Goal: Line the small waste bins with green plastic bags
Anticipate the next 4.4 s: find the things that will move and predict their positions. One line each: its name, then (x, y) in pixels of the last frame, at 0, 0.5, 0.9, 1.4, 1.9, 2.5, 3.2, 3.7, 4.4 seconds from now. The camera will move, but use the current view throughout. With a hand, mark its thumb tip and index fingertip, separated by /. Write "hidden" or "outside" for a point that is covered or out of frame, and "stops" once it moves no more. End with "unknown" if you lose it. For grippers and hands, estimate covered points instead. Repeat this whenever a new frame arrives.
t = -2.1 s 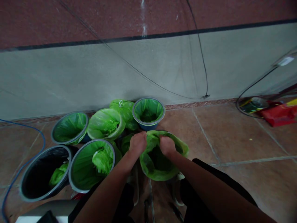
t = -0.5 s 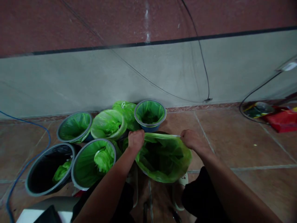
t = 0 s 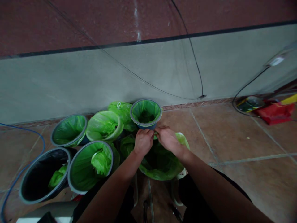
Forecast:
green plastic bag: (162, 158) (161, 157) (161, 157) (162, 157) (162, 153) (163, 153) (159, 144) (160, 146) (158, 150)
left hand: (152, 135)/(153, 136) (148, 136)/(150, 138) (153, 139)/(150, 144) (151, 142)/(147, 146) (149, 134)/(151, 136) (144, 136)/(147, 136) (122, 138)/(124, 138) (137, 134)/(136, 138) (140, 139)/(139, 125)
right hand: (157, 135)/(155, 135) (159, 135)/(157, 133) (158, 132)/(157, 135) (156, 131)/(155, 134) (159, 128)/(156, 130) (158, 127)/(155, 129) (189, 128)/(190, 130) (162, 141)/(158, 133) (159, 133)/(159, 136)

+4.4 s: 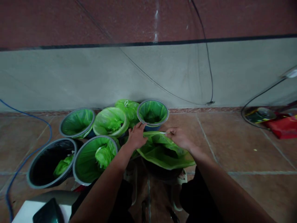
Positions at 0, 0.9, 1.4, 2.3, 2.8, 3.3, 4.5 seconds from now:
green plastic bag: (163, 151) (165, 161) (166, 160) (168, 161) (167, 161) (167, 158) (166, 154)
left hand: (146, 138)/(147, 124) (153, 136)/(152, 140) (154, 142)/(152, 141) (149, 133)/(151, 133) (157, 135)/(155, 134) (150, 136)/(149, 138) (134, 140)/(136, 140)
right hand: (166, 134)/(165, 137) (172, 149)/(165, 142) (165, 136)/(165, 138) (165, 137)/(161, 131) (168, 135)/(165, 136) (177, 141)/(174, 141) (177, 137)/(177, 139)

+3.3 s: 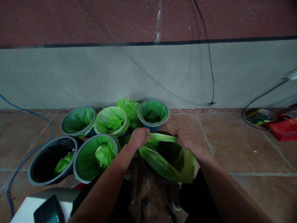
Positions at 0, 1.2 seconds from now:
left hand: (150, 136)/(150, 137) (135, 140)/(136, 139)

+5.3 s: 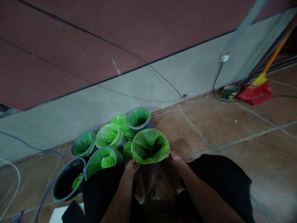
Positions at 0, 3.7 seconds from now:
left hand: (137, 158)/(135, 159) (156, 149)/(158, 147)
right hand: (166, 150)/(168, 151) (164, 145)/(163, 141)

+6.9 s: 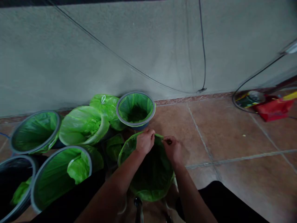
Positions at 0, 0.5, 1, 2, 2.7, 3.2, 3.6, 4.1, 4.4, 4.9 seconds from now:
green plastic bag: (147, 167) (147, 168) (149, 166) (149, 160) (148, 161) (150, 160) (150, 160) (149, 160) stops
left hand: (153, 135)/(154, 136) (150, 136)/(151, 135) (135, 139)/(135, 133) (140, 132)/(142, 130) (135, 140)/(139, 139) (146, 132)/(147, 133) (144, 136)/(147, 129) (162, 133)/(162, 136) (155, 132)/(158, 133) (168, 142)/(174, 135)
right hand: (164, 140)/(163, 141) (163, 137)/(160, 136) (160, 139)/(159, 142) (159, 133)/(159, 132) (163, 135)/(163, 133) (161, 137)/(159, 135) (163, 136)/(168, 128) unknown

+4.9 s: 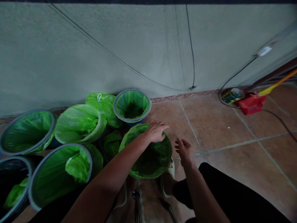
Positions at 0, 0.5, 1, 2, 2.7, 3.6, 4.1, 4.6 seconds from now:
green plastic bag: (146, 152) (145, 152) (147, 152) (147, 159) (147, 159) (145, 154) stops
left hand: (163, 134)/(169, 129) (162, 133)/(165, 136) (136, 130)/(137, 127) (130, 138)/(133, 138) (135, 136)/(136, 132) (128, 130)/(127, 125) (138, 127)/(139, 130) (132, 137)/(134, 138)
right hand: (175, 139)/(175, 140) (170, 146)/(170, 149) (164, 136)/(168, 130) (147, 132)/(145, 131) (148, 132)/(143, 131) (165, 142)/(164, 142) (153, 127)/(151, 127) unknown

